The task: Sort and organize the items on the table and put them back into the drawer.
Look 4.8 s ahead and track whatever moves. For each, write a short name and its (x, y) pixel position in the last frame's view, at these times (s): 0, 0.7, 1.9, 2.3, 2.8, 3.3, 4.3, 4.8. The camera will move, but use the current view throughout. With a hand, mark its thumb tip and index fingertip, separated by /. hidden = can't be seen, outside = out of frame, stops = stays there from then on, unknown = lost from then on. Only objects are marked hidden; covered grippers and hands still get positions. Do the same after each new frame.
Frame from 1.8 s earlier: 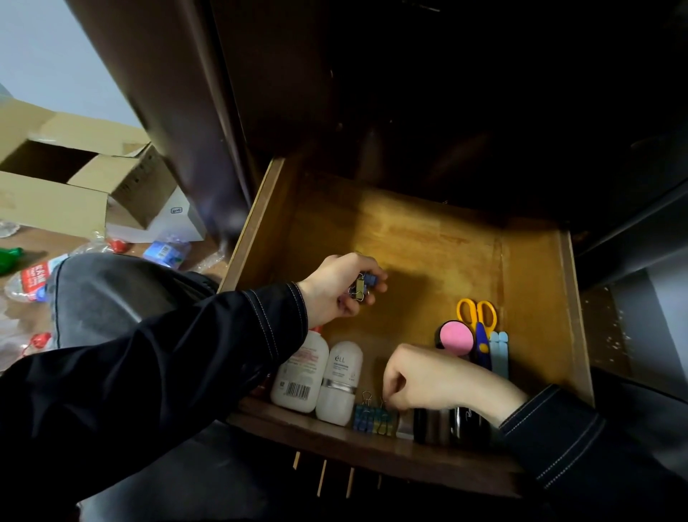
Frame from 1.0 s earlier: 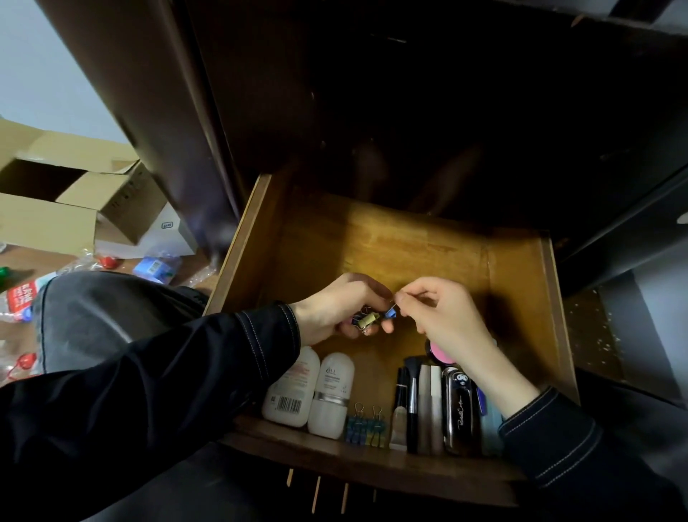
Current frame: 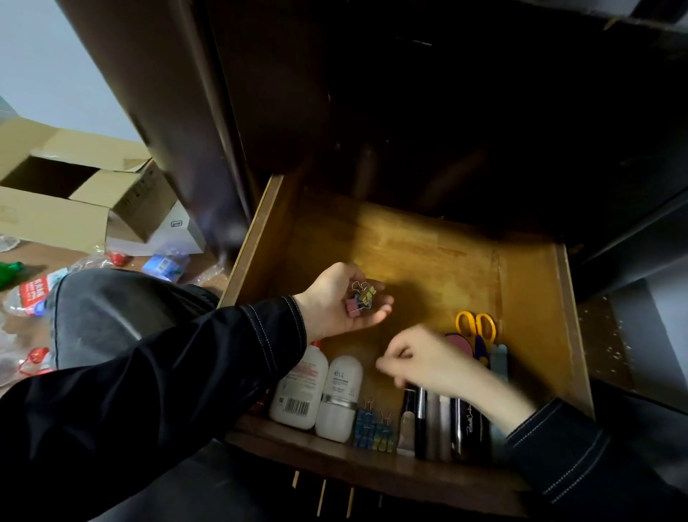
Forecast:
small yellow binder clip: (367, 294) (406, 325) (385, 432) stops
small blue binder clip: (359, 300) (364, 309) (390, 322) (386, 366) (370, 405) stops
small pink binder clip: (353, 308) (353, 313) (370, 326) (350, 312) (353, 314) (372, 328) (387, 410) (388, 409)
left hand: (367, 281)/(387, 290) (369, 292)/(386, 299) (393, 283)/(404, 308) (362, 278)/(380, 290) (365, 284)/(383, 293) (384, 280)/(400, 302) (365, 284)/(377, 287) (365, 285)/(377, 288)
right hand: (375, 362)/(386, 378) (406, 318)/(400, 318) (394, 310)/(391, 313) (386, 354)/(385, 361) (367, 390)/(371, 398) (380, 320)/(377, 319) (390, 399)/(390, 408) (379, 379)/(381, 394)

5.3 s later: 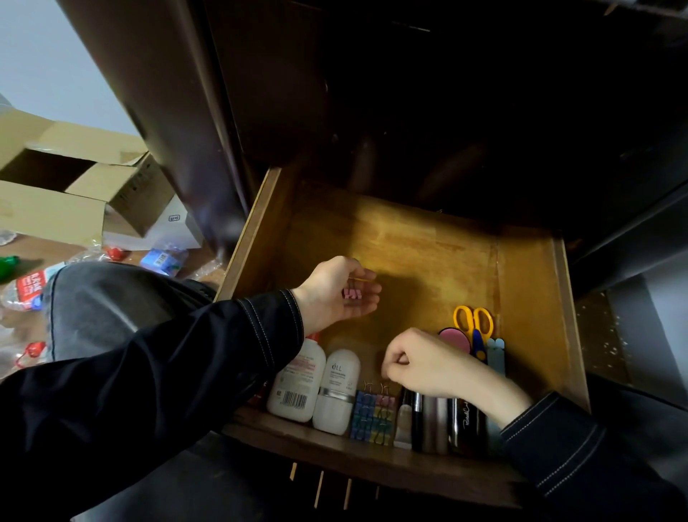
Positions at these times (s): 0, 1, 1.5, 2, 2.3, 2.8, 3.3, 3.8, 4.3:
small pink binder clip: (353, 294) (388, 322) (382, 378) (379, 389) (378, 389) (379, 389) hidden hidden hidden
left hand: (361, 277)/(374, 280) (394, 261)/(407, 291) (373, 282)/(384, 290) (372, 281)/(384, 289) (372, 279)/(384, 286) (369, 278)/(381, 286) (397, 232)/(409, 245) outside outside
right hand: (385, 365)/(389, 382) (386, 315)/(389, 308) (382, 365)/(383, 369) (381, 375)/(379, 378) (380, 376)/(380, 380) (373, 368)/(377, 376) (452, 245)/(444, 255) outside outside

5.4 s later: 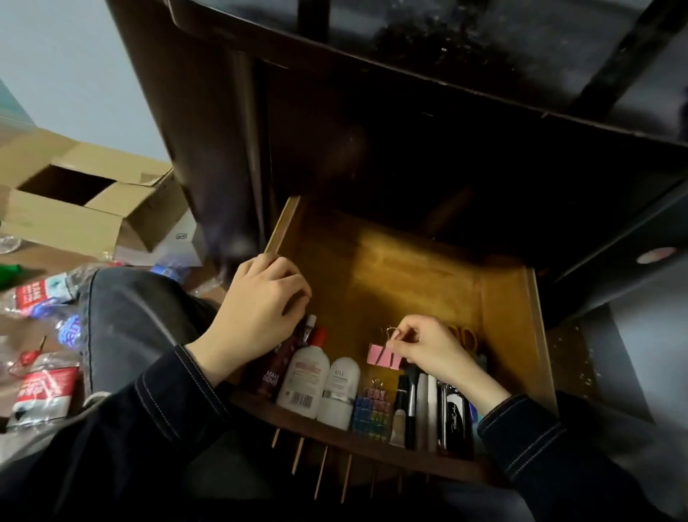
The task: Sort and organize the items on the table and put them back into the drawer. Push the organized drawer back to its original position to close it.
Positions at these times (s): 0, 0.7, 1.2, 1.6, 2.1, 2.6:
wooden drawer: (392, 339) (392, 339) (392, 339) (396, 340) (400, 292) (404, 257)
large pink binder clip: (384, 356) (379, 380) (386, 391) stops
left hand: (304, 298)/(309, 297) (303, 305)/(308, 306) (369, 467)/(349, 421) (365, 465)/(346, 429) (375, 349)/(362, 330) (366, 282)/(294, 252)
right hand: (387, 344)/(392, 346) (377, 363)/(377, 357) (402, 435)/(399, 427) (413, 470)/(411, 446) (420, 361)/(424, 344) (437, 306)/(515, 305)

